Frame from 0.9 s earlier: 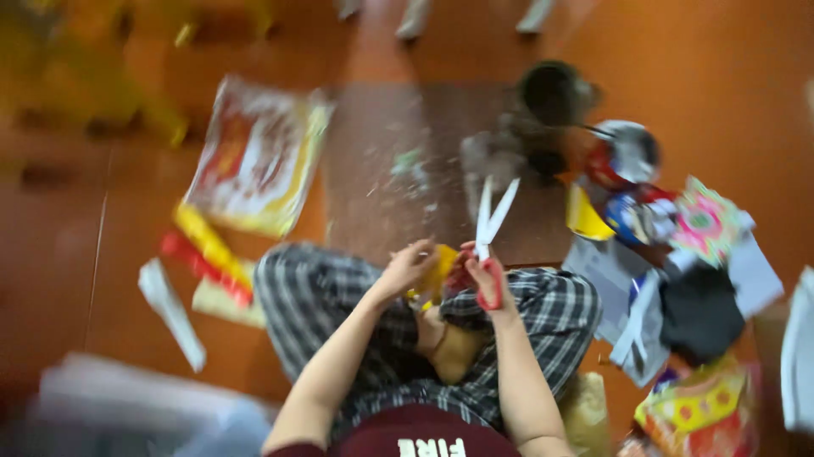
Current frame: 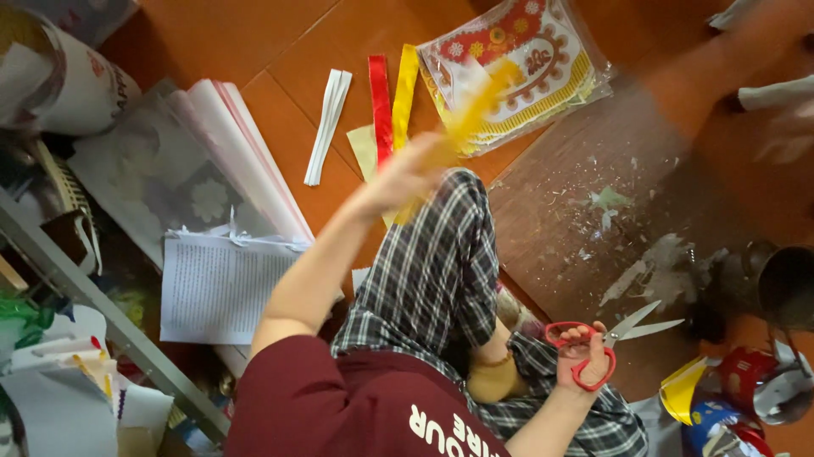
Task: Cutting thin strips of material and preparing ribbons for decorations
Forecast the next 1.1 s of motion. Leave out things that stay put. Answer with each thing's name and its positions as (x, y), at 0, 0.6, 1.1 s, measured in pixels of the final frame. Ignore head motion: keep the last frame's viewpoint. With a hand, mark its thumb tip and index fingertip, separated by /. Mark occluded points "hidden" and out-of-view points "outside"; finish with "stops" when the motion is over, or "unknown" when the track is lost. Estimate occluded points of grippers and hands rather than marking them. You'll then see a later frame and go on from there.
red-handled scissors: (608, 340) (584, 320) (644, 338)
yellow ribbon strips: (460, 133) (341, 164) (362, 185)
left hand: (440, 180)/(455, 140) (345, 186)/(319, 172) (488, 202)/(486, 188)
right hand: (597, 334)/(598, 323) (568, 318)/(567, 314) (624, 351)/(648, 340)

